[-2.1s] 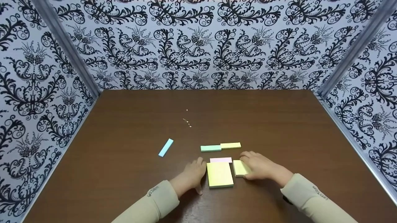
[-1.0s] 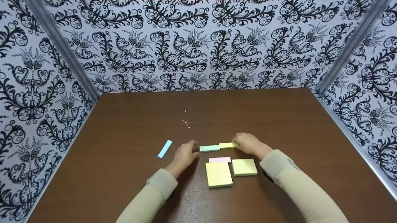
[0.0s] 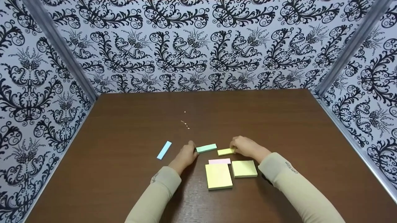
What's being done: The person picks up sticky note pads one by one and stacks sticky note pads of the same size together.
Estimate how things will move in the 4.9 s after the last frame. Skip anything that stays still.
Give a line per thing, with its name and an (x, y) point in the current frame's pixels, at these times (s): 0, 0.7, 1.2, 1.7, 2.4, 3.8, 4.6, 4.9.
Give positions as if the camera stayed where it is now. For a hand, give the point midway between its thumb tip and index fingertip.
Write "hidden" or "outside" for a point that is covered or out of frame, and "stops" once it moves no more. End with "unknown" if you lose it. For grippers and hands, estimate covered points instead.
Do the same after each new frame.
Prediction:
narrow yellow sticky note pad: (227, 151) (211, 155) (210, 154) (210, 154) (209, 153) (208, 156) (207, 157) hidden
narrow pink sticky note pad: (220, 161) (220, 161) (220, 161) (219, 161) (227, 154) (209, 152) stops
right hand: (234, 153) (222, 155) (217, 156) (228, 163) (237, 154) (216, 154) stops

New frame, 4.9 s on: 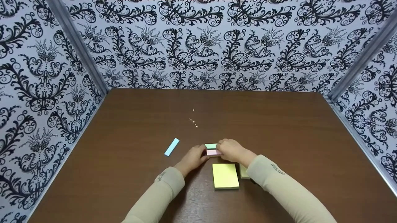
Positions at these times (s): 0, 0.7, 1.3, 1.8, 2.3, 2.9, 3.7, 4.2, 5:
narrow green sticky note pad: (213, 146) (213, 146) (213, 146) (215, 147) (218, 144) (238, 139) (241, 143) (240, 147) (242, 146)
right hand: (223, 155) (223, 155) (221, 153) (222, 147) (227, 147) (242, 147) (241, 146) (241, 149) (243, 149)

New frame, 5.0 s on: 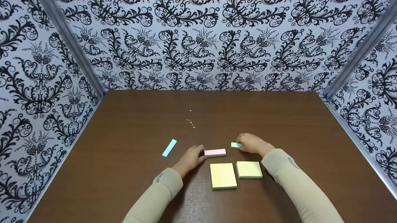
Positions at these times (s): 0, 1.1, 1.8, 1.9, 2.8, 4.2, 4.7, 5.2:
narrow green sticky note pad: (239, 146) (214, 150) stops
right hand: (240, 149) (216, 153) (215, 155) (215, 155) (215, 155) (219, 154) stops

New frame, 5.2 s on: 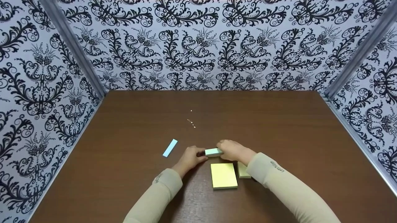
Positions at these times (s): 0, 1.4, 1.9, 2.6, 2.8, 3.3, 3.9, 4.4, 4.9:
narrow blue sticky note pad: (170, 147) hidden (172, 146) (176, 151) (176, 151) (177, 154) stops
left hand: (209, 157) (186, 149) (171, 153) (172, 153) (169, 154) (171, 155) (171, 156) (168, 158) (167, 160)
right hand: (222, 154) (241, 152) (243, 151) (242, 152) (242, 152) (242, 152) (242, 152) (208, 143) (185, 154)

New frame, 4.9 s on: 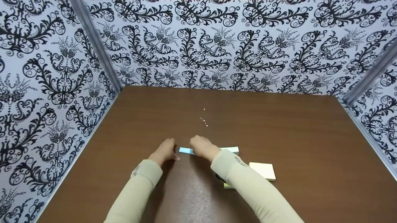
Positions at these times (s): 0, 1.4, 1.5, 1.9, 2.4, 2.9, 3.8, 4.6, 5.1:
narrow blue sticky note pad: (189, 151) (189, 152) (187, 147) (212, 136) (224, 149) (221, 151) (221, 150) (222, 151) (226, 150)
left hand: (179, 156) (178, 154) (178, 154) (197, 157) (220, 154) stops
right hand: (196, 151) (193, 152) (193, 149) (214, 140) (228, 152) (224, 153) (223, 153) (223, 153) (231, 151)

